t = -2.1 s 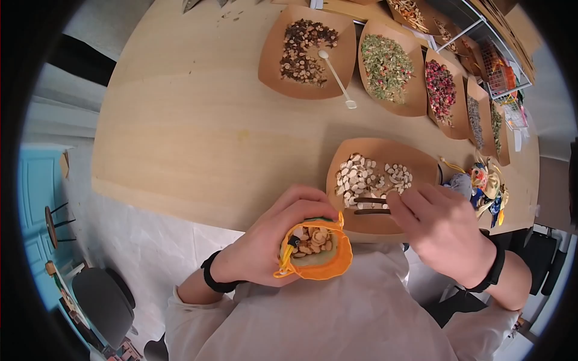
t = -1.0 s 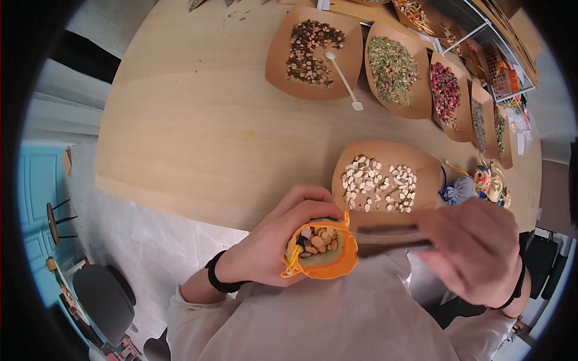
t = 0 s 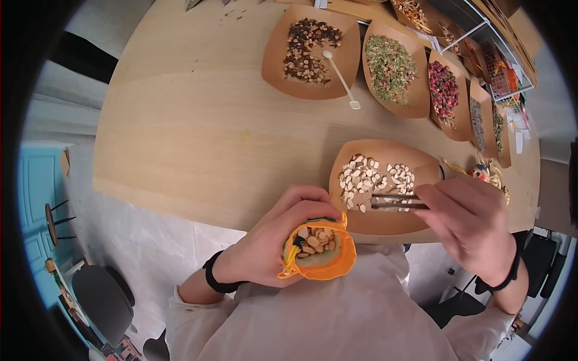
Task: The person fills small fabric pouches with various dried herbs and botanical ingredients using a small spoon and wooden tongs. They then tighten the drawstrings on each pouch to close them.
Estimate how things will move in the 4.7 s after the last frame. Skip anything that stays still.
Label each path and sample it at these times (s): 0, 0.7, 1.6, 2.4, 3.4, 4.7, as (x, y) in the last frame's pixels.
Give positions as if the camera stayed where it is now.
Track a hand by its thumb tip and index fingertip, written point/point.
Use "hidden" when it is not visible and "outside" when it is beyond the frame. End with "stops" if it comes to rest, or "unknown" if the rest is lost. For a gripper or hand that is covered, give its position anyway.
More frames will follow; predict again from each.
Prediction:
dark wooden tongs: (405, 201) (441, 182) (429, 181) (401, 190) (396, 176) (379, 183)
right hand: (424, 217)/(428, 196) (459, 194)/(458, 182) (451, 195)/(450, 186) (423, 209)/(422, 183) (421, 190)/(425, 182) (409, 199)/(402, 177)

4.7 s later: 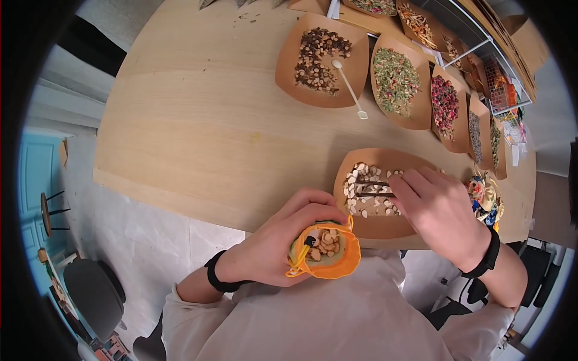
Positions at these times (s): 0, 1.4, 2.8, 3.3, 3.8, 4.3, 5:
dark wooden tongs: (381, 190) (415, 180) (385, 180) (411, 178) (393, 178) (379, 185) (407, 216)
right hand: (409, 205)/(404, 185) (425, 193)/(430, 182) (397, 192)/(400, 183) (420, 190)/(421, 177) (404, 191)/(409, 182) (391, 198)/(394, 187) (418, 226)/(426, 208)

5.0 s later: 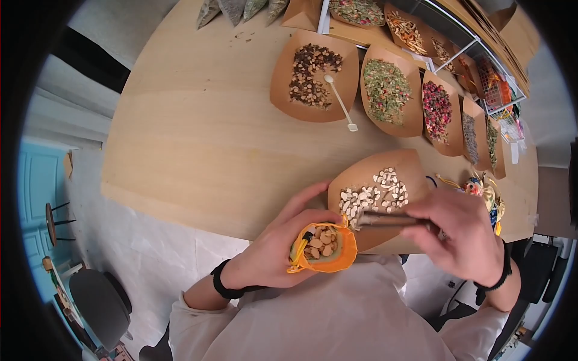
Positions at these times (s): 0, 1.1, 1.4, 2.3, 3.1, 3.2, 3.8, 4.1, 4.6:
dark wooden tongs: (397, 220) (365, 190) (366, 192) (378, 189) (392, 181) (387, 188) (379, 192) (390, 226) (384, 191)
right hand: (408, 230)/(415, 212) (393, 187)/(389, 180) (395, 190)/(389, 183) (408, 203)/(410, 192) (413, 188)/(416, 175) (410, 195)/(409, 183) (398, 201)/(404, 190) (411, 233)/(414, 209) (410, 198)/(410, 191)

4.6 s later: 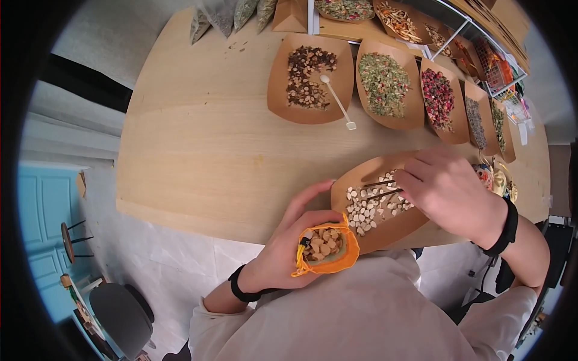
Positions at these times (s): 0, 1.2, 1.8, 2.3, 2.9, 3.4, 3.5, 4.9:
dark wooden tongs: (388, 187) (387, 182) (375, 189) (372, 191) (400, 191) (391, 188) (391, 188) (400, 212)
right hand: (415, 192)/(415, 185) (410, 187)/(411, 176) (404, 196)/(402, 184) (402, 197)/(401, 186) (428, 202)/(427, 185) (422, 195)/(420, 185) (421, 195)/(419, 185) (424, 225)/(424, 197)

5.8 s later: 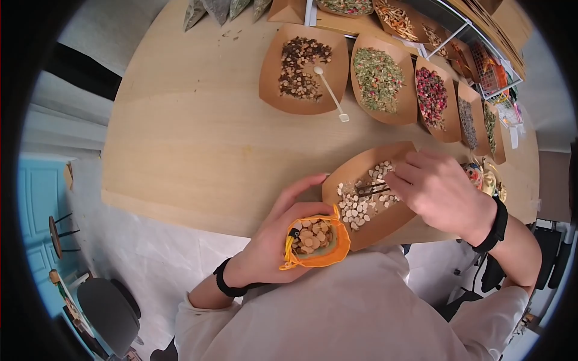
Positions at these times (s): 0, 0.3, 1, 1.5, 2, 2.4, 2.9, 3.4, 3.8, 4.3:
orange drawstring fabric pouch: (318, 240) (317, 240) (316, 240) (302, 240) (301, 243) (302, 244) (304, 238) (308, 233) (299, 267) (295, 263)
dark wooden tongs: (377, 188) (377, 188) (374, 232) (416, 323) (431, 207) (407, 166) (405, 166) (360, 247) (324, 263) (499, 243)
right hand: (407, 193)/(408, 186) (406, 195)/(406, 186) (405, 246)/(396, 214) (439, 314)/(467, 290) (445, 228)/(454, 213) (428, 177)/(430, 172) (425, 180)/(431, 176) (383, 258)/(388, 246) (330, 279)/(315, 240) (485, 282)/(462, 215)

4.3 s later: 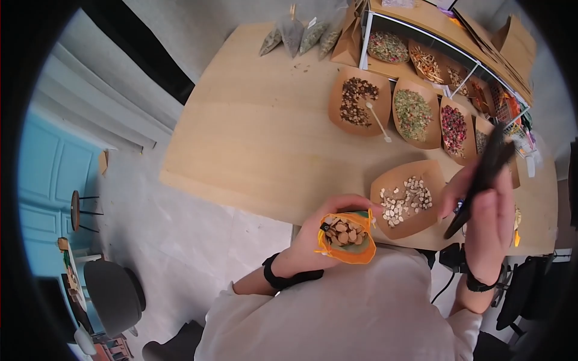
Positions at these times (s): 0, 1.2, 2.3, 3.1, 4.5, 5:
orange drawstring fabric pouch: (347, 237) (358, 234) (359, 231) (358, 221) (364, 221) (364, 222)
dark wooden tongs: (481, 179) (405, 238) (450, 199) (415, 190) (425, 180) (409, 189)
left hand: (367, 247)/(367, 203) (370, 249)/(373, 208) (367, 250)/(375, 214) (369, 239)/(376, 209) stops
right hand: (476, 195)/(458, 172) (393, 249)/(405, 223) (448, 214)/(454, 204) (435, 200)/(431, 185) (437, 195)/(434, 177) (430, 194)/(426, 186)

